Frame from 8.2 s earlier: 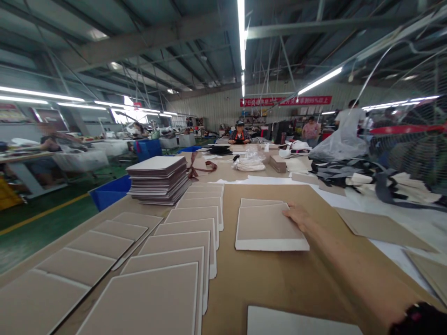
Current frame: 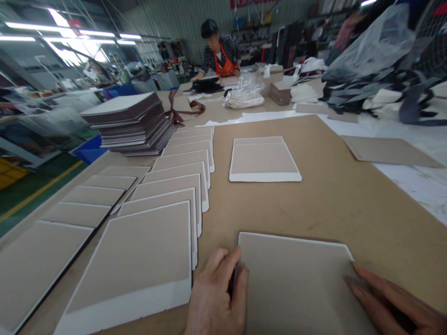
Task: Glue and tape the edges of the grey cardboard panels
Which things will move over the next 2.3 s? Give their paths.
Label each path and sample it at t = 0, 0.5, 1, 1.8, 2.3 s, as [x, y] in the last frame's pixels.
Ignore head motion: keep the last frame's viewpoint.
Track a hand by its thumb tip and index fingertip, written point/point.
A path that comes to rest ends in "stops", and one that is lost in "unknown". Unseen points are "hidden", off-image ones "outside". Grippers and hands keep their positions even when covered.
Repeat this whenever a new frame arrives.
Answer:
grey cardboard panel: [297, 288] [298, 290] [301, 303] [309, 312] [316, 321]
left hand: [241, 270]/[244, 256] [242, 271]/[245, 256] [238, 268]/[241, 246] [249, 312]/[261, 285] [250, 317]/[263, 291]

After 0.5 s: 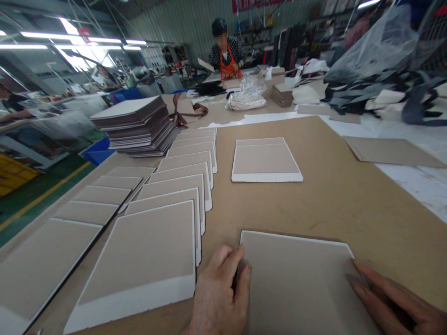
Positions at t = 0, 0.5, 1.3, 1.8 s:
grey cardboard panel: [299, 287] [302, 299] [310, 309] [317, 317]
left hand: [244, 267]/[248, 253] [241, 264]/[243, 244] [251, 307]/[263, 281] [253, 312]/[265, 286]

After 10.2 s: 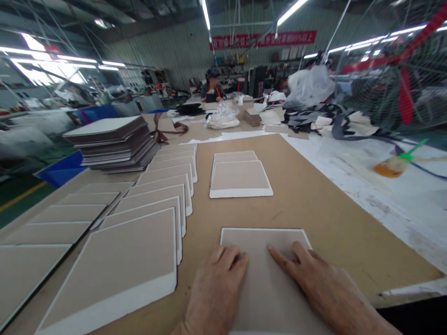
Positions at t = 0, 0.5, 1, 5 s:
grey cardboard panel: [269, 281] [278, 289] [271, 275] hidden
left hand: [234, 271]/[247, 262] [246, 311]/[251, 278] [249, 307]/[249, 275] [83, 299]/[110, 268]
right hand: [307, 270]/[271, 248] [322, 250]/[303, 236] [301, 238]/[302, 236] unknown

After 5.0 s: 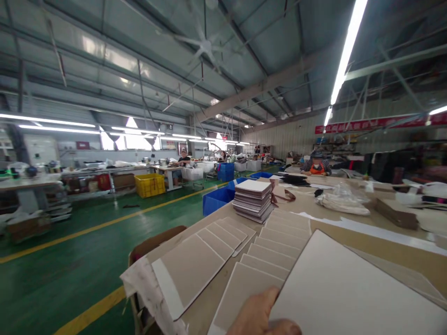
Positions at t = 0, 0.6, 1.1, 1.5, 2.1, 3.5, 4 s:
white panel with dark edges: [356, 298] [319, 245] [262, 170] [259, 176] [256, 182] stops
grey panel with white border: [241, 293] [241, 293] [241, 293] [241, 293] [241, 293] [265, 303] [409, 326]
left hand: [297, 331]/[295, 314] [279, 236]/[274, 232] unknown

